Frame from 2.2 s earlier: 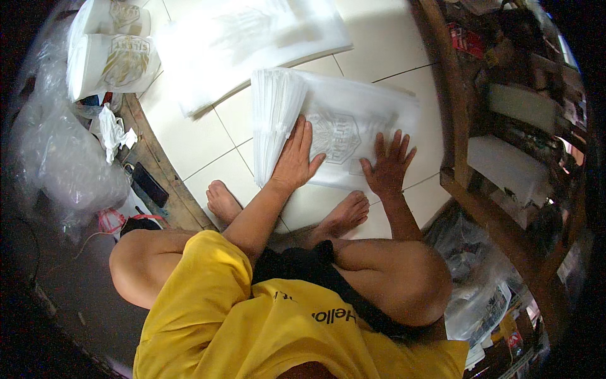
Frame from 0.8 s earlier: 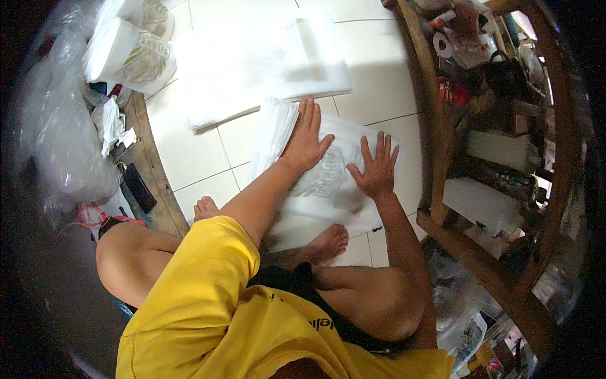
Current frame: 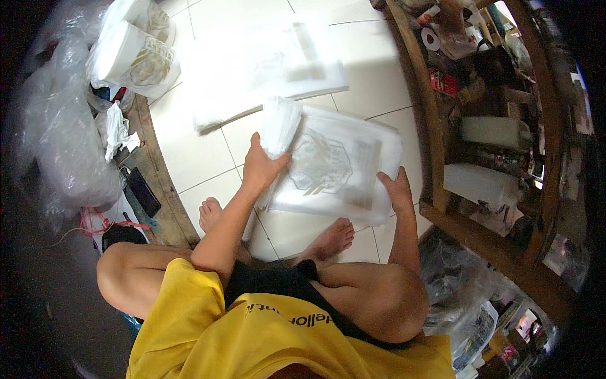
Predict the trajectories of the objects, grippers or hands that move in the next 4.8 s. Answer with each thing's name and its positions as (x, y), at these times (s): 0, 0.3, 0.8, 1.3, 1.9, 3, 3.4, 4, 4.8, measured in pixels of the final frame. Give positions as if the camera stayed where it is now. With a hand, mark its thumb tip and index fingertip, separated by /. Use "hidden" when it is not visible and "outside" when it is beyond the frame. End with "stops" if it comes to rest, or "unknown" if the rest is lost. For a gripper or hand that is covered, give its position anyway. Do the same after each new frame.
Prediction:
stack of translucent white plastic bags with gold logo: (329, 163) (329, 162) (331, 165) (333, 167) (327, 156) (342, 138) (340, 152) (370, 180) (420, 214)
left hand: (288, 155)/(258, 137) (284, 151)/(262, 146) (285, 159)/(276, 149) (292, 166)/(268, 141) (287, 173)/(285, 162) (304, 113)/(303, 82) (332, 120)/(332, 97) (384, 162)/(386, 107) (213, 80)/(258, 68)
right hand: (379, 173)/(388, 166) (371, 171)/(382, 160) (389, 138)/(390, 140) (387, 163)/(390, 161) (397, 194)/(404, 179) (381, 192)/(379, 185) (377, 195)/(419, 174) (384, 165)/(378, 121) (509, 267)/(530, 220)

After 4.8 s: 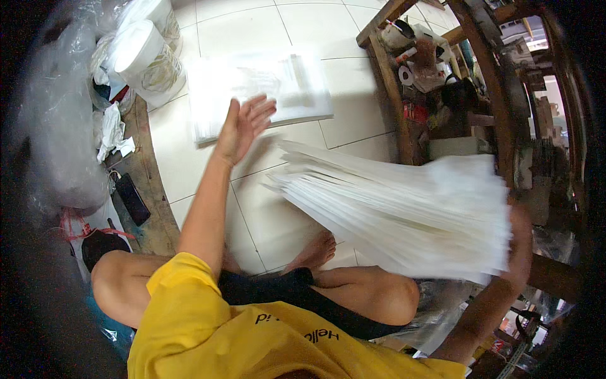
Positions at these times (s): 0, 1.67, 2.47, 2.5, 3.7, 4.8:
stack of translucent white plastic bags with gold logo: (402, 208) (339, 173) (337, 179) (336, 177) (316, 187) (320, 188)
left hand: (233, 96)/(267, 92) (293, 181)/(278, 145) (276, 168)/(277, 156) (276, 166)/(276, 154) (267, 211)/(256, 187) (278, 196)/(259, 182)
right hand: (480, 242)/(490, 204) (377, 217)/(389, 206) (385, 199)/(397, 194) (388, 198)/(400, 193) (365, 197)/(372, 182) (365, 196)/(373, 177)

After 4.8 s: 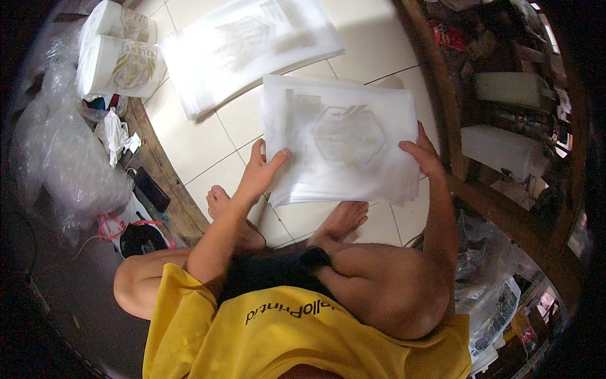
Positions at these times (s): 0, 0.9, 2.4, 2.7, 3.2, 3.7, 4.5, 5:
stack of translucent white plastic bags with gold logo: (341, 140) (352, 107) (344, 140) (343, 141) (348, 143) (344, 140) stops
left hand: (288, 158)/(269, 144) (275, 152)/(270, 135) (290, 141)/(281, 143) (289, 161)/(271, 139) (309, 161)/(293, 126) (344, 184)/(340, 145) (299, 194)/(321, 175) (304, 185)/(322, 167)
right hand: (399, 144)/(407, 119) (415, 174)/(435, 159) (405, 129)/(411, 116) (407, 135)/(410, 118) (406, 145)/(413, 128) (406, 145)/(413, 126) (355, 99)/(357, 74) (341, 107)/(339, 74)

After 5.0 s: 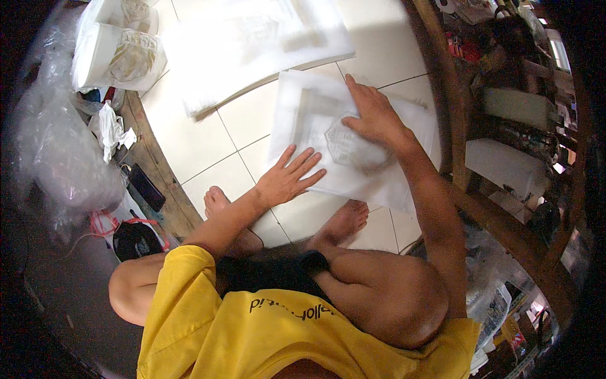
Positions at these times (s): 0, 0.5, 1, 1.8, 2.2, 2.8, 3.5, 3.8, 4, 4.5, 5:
left hand: (306, 188)/(325, 170) (309, 193)/(322, 163) (313, 158)/(314, 119) (308, 164)/(310, 124) (323, 134)/(322, 94) (322, 134)/(322, 91) (294, 145)/(259, 129) (297, 145)/(275, 133) (294, 150)/(273, 134) (289, 168)/(269, 150) (298, 185)/(295, 167)
right hand: (348, 111)/(348, 77) (351, 104)/(351, 82) (330, 120)/(344, 89) (337, 118)/(368, 96) (365, 111)/(394, 95) (334, 167)/(361, 145) (405, 146)/(433, 143) (404, 148)/(417, 140) (405, 150)/(416, 140) (306, 170)/(318, 140) (307, 170)/(317, 142)

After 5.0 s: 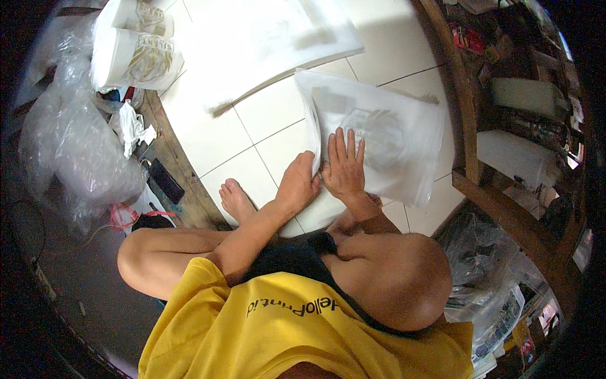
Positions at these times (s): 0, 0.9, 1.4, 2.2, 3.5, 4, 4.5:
stack of translucent white plastic bags with gold logo: (369, 135) (377, 138) (382, 140) (389, 141) (387, 142) (363, 135) (361, 139)
left hand: (313, 177)/(310, 160) (329, 181)/(334, 171) (348, 191)/(350, 178) (335, 190)/(347, 169) (351, 152)/(325, 116) (328, 109)/(330, 77) (321, 135)/(312, 101)
right hand: (322, 163)/(331, 135) (351, 112)/(359, 93) (345, 115)/(369, 102) (358, 117)/(377, 97) (422, 139)/(446, 128) (385, 111)/(401, 74) (372, 92)/(366, 83)

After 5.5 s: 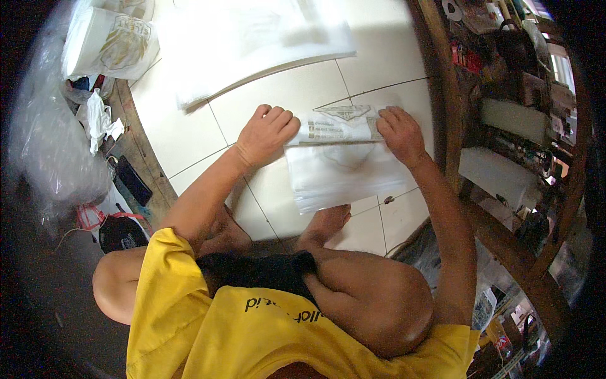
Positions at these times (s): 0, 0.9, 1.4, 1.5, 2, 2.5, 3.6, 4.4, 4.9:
stack of translucent white plastic bags with gold logo: (344, 150) (344, 159) (354, 170) (354, 170) (353, 169) (346, 145) (339, 157) (320, 137) (303, 131)
left hand: (286, 136)/(294, 123) (309, 152)/(312, 129) (336, 189)/(332, 152) (335, 187)/(331, 141) (336, 196)/(327, 148) (328, 194)/(318, 136) (321, 166)/(297, 107) (323, 161)/(322, 128) (321, 164)/(307, 124)
right hand: (384, 128)/(382, 122) (370, 147)/(363, 124) (374, 167)/(375, 158) (378, 167)/(376, 153) (360, 176)/(362, 164) (355, 156)/(356, 132) (321, 166)/(355, 117) (296, 161)/(313, 124) (288, 161)/(297, 128)

